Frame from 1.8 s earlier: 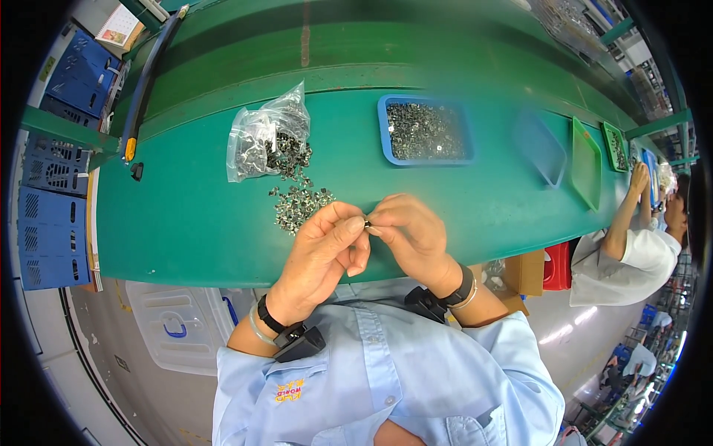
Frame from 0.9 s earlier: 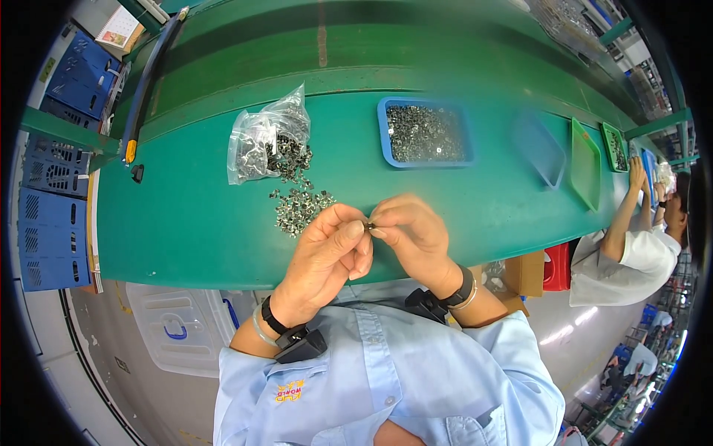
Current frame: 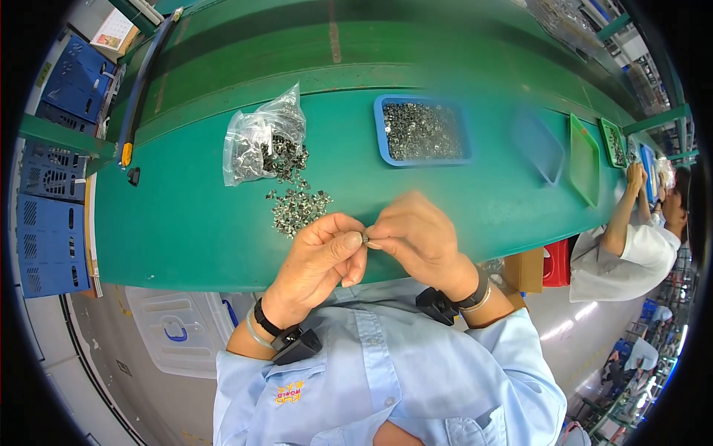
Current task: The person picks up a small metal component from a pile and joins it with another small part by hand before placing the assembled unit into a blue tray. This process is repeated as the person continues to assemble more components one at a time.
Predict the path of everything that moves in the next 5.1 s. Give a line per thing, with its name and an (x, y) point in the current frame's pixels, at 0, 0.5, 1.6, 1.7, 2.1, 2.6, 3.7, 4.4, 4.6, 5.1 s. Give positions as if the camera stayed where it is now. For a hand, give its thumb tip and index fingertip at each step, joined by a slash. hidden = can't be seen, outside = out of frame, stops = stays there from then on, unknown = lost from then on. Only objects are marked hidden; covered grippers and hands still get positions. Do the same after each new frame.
small metal component: (365, 239) (366, 239) (373, 226) (375, 226) (356, 218) hidden hidden hidden hidden hidden
left hand: (351, 235)/(362, 235) (354, 232)/(362, 236) (360, 225)/(372, 226) (358, 223)/(372, 225) (341, 211)/(359, 208) (410, 121)/(416, 107) (272, 109)/(256, 92) (252, 124)/(244, 110) (258, 185)/(247, 162) (311, 226)/(311, 194)
right hand: (372, 242)/(375, 231) (370, 242)/(374, 233) (376, 232)/(380, 222) (377, 229)/(380, 220) (401, 191)/(401, 186) (430, 182)/(428, 172) (296, 141)/(290, 123) (323, 167)/(306, 161) (322, 164)/(303, 159) (358, 218)/(344, 208)

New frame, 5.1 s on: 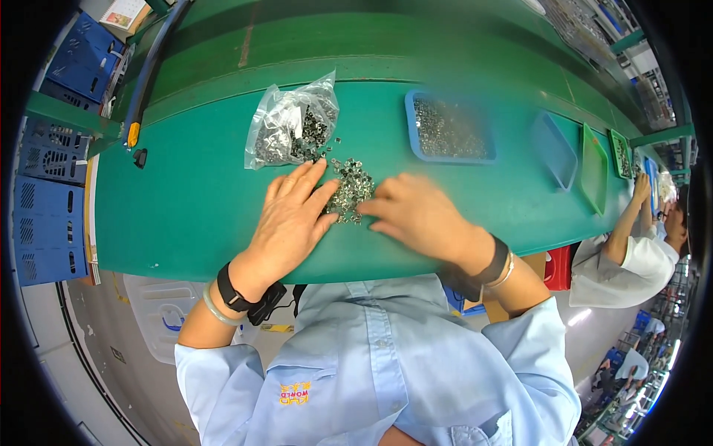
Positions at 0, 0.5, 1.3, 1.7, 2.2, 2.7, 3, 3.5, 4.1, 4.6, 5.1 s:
small metal component: hidden hidden (375, 192) (377, 190) (375, 195) (387, 184) (389, 198) (388, 200) (389, 208) (393, 212) (393, 218)
left hand: (335, 219)/(338, 186) (333, 212)/(340, 182) (336, 227)/(342, 202) (367, 200)/(373, 193) (369, 194)/(376, 197) (365, 186)/(366, 181) (380, 196)/(389, 199) (377, 196)/(388, 199) (376, 203)/(389, 209) (380, 208)/(391, 212) (383, 212)/(387, 215)
right hand: (385, 213)/(371, 202) (387, 155)/(382, 144) (386, 199)/(381, 190) (390, 201)/(391, 189) (386, 203)/(386, 190) (396, 194)/(396, 182) (398, 205)/(397, 191) (396, 209)/(400, 194) (398, 217)/(403, 203) (400, 219)/(405, 208) (399, 223)/(406, 212)

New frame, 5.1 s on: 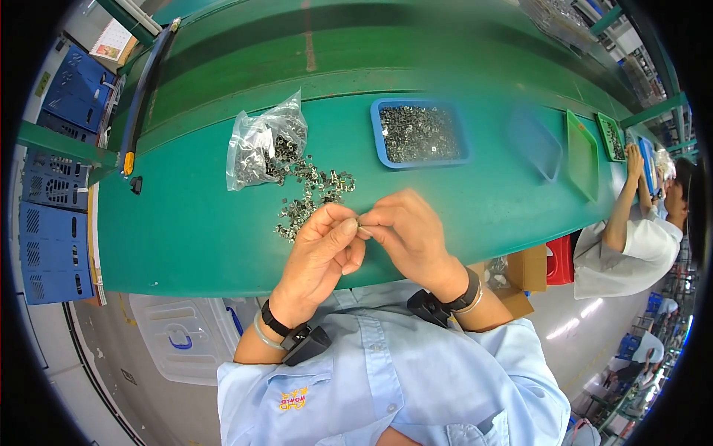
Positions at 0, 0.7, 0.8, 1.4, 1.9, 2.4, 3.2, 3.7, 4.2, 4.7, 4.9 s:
small metal component: hidden hidden hidden hidden hidden (346, 180) (356, 223) (355, 225) (360, 230) (364, 227) (362, 236)
left hand: (348, 220)/(353, 223) (345, 227)/(357, 232) (347, 229)/(359, 232) (347, 230)/(356, 230) (320, 219)/(333, 224) (322, 228)/(333, 231) (344, 220)/(359, 224) (344, 224)/(354, 225) (348, 224)/(354, 229) stops
right hand: (366, 229)/(369, 219) (369, 237)/(373, 227) (370, 237)/(373, 229) (365, 240)/(368, 232) (414, 168)/(419, 161) (365, 187)/(358, 178) (362, 231)/(360, 218) (365, 231)/(365, 220) (367, 236)/(368, 228) (373, 232)/(374, 225) (370, 239)/(371, 231)

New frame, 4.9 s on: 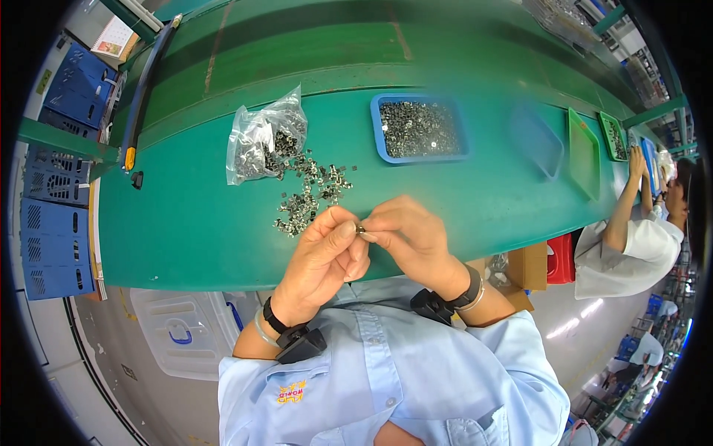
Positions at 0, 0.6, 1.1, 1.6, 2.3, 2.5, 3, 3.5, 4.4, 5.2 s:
small metal component: hidden hidden hidden (353, 212) (356, 218) (357, 221) (360, 222) (358, 234) (362, 227) hidden
left hand: (345, 219)/(356, 224) (347, 219)/(357, 226) (320, 218)/(333, 222) (339, 210)/(355, 211) (346, 215)/(358, 222) (345, 216)/(356, 221) (348, 219)/(354, 224) (344, 225)/(351, 228) (352, 222)/(359, 225) (324, 211)/(333, 206)
right hand: (368, 234)/(369, 225) (374, 226)/(375, 220) (366, 166)/(363, 153) (360, 221)/(362, 206) (367, 226)/(369, 216) (365, 226)/(367, 217) (366, 228)/(368, 218) (364, 239)/(368, 229) (368, 229)/(372, 222) (366, 196)/(364, 185)

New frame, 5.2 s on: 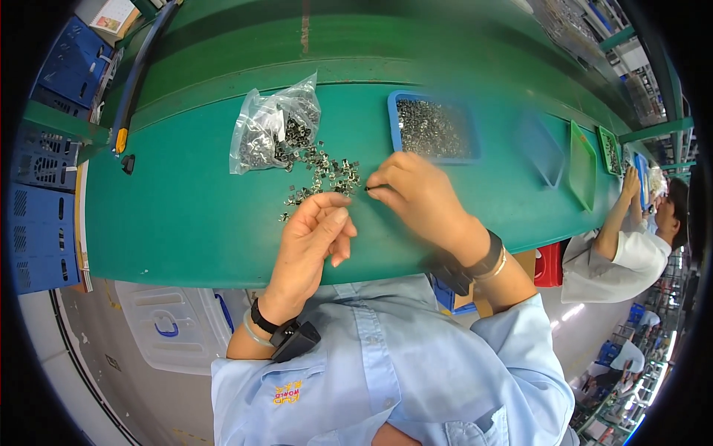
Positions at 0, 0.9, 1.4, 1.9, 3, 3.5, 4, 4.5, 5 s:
small metal component: (367, 188) (366, 213) (367, 216) (368, 216) (371, 225) stops
left hand: (337, 208)/(346, 204) (353, 208)/(369, 217) (353, 210)/(364, 220) (355, 210)/(366, 215) (360, 218)/(361, 226) (357, 224)/(367, 229) (361, 223)/(365, 231) stops
right hand: (377, 194)/(376, 184) (376, 220)/(379, 206) (374, 224)/(378, 211) (378, 222)/(383, 212) (377, 229)/(379, 221) stops

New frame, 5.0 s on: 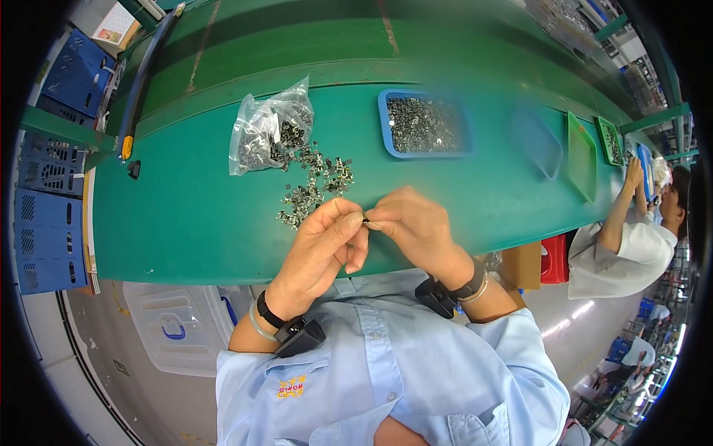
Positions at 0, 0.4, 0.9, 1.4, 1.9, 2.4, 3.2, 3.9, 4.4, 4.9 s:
small metal component: (365, 220) (365, 219) (365, 215) (371, 210) (373, 214) (369, 216) (368, 215) (372, 210) (381, 200) hidden
left hand: (355, 214)/(361, 220) (354, 213)/(360, 219) (353, 212)/(358, 219) (359, 207)/(366, 214) (360, 209)/(366, 218) (354, 206)/(364, 218) (356, 207)/(363, 217) (352, 201)/(367, 213) (360, 205)/(371, 206) (331, 208)/(339, 205)
right hand: (372, 224)/(374, 216) (370, 224)/(373, 217) (369, 221)/(371, 216) (375, 216)/(376, 211) (378, 217)/(377, 214) (376, 220)/(374, 214) (372, 220)/(372, 212) (376, 218)/(377, 209) (389, 202)/(393, 191) (361, 163)/(354, 150)

